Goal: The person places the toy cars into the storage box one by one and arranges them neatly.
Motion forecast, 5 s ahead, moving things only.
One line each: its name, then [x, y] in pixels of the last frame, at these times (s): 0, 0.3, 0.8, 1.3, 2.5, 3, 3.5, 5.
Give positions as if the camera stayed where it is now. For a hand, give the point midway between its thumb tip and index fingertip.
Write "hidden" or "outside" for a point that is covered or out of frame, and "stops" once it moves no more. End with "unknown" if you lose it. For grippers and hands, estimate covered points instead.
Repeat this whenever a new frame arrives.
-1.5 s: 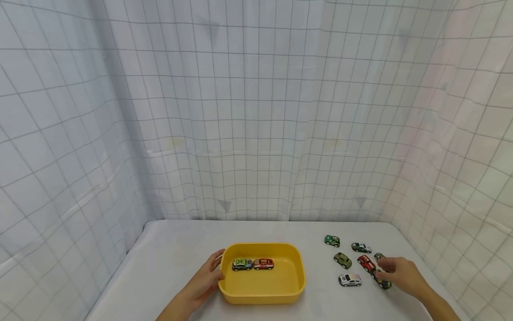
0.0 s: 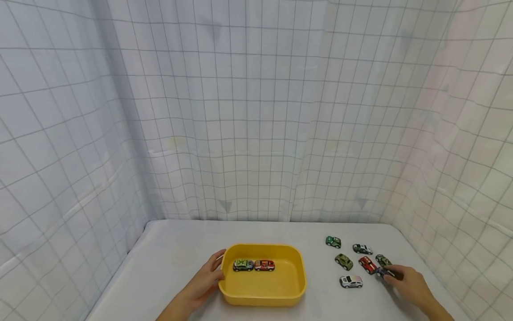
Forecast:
dark blue toy car: [385, 273] [383, 266] [372, 258] [356, 255] [326, 251] [313, 249] [297, 249] [286, 266]
right hand: [375, 272] [372, 264] [360, 258] [344, 256] [314, 250] [301, 248] [285, 249] [272, 258]

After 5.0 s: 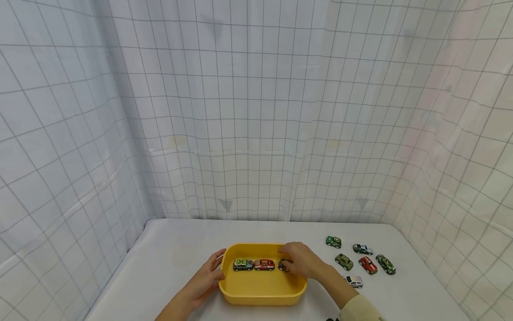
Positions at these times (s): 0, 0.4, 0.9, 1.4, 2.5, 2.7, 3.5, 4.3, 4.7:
right hand: [272, 258] [273, 256] [278, 254] [291, 252] [326, 262] [329, 264] [343, 281] [344, 281] [340, 274]

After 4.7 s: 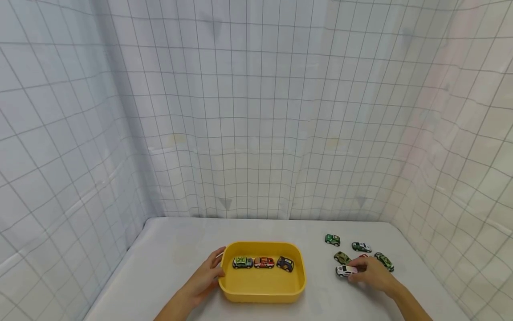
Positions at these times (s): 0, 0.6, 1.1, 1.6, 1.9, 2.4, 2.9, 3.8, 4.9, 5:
white toy car: [347, 271] [337, 261] [327, 254] [313, 253] [303, 250] [281, 252] [260, 258] [241, 270] stops
right hand: [339, 272] [328, 263] [318, 255] [304, 254] [293, 252] [272, 253] [252, 258] [233, 271] [235, 270] [236, 269]

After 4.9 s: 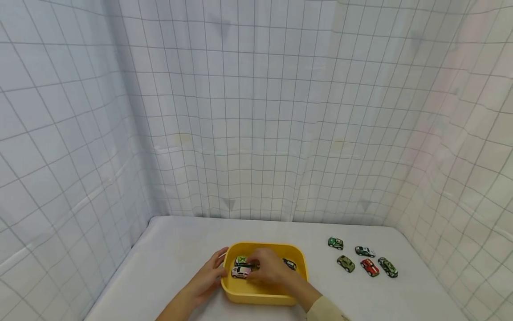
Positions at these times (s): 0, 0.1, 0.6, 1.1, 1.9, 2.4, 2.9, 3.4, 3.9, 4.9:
right hand: [237, 270] [239, 269] [246, 265] [256, 263] [277, 259] [288, 255] [303, 253] [321, 252] [341, 250] [376, 263]

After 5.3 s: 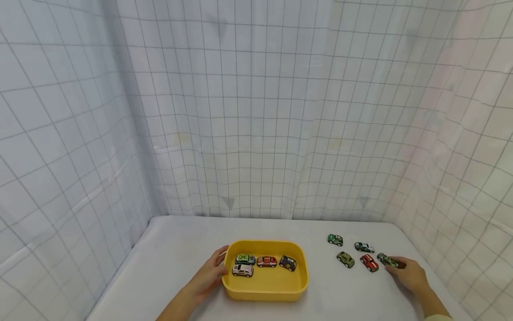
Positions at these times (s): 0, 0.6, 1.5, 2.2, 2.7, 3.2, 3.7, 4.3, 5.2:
green patterned toy race car: [389, 260] [391, 259] [372, 250] [354, 248] [336, 247] [314, 247] [288, 251] [272, 258] [266, 269]
right hand: [378, 261] [381, 258] [362, 250] [344, 249] [327, 248] [304, 247] [279, 250] [261, 258] [257, 270]

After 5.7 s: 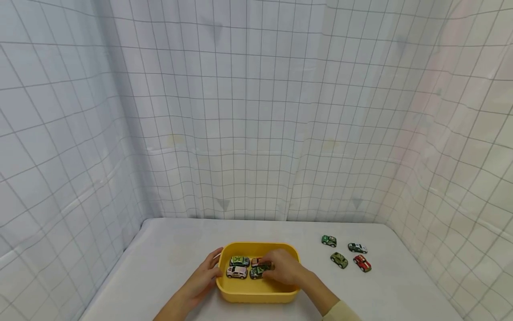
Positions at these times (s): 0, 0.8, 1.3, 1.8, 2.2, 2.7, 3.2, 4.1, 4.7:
right hand: [252, 269] [256, 262] [266, 257] [278, 253] [290, 251] [304, 251] [322, 250] [351, 257] [354, 263]

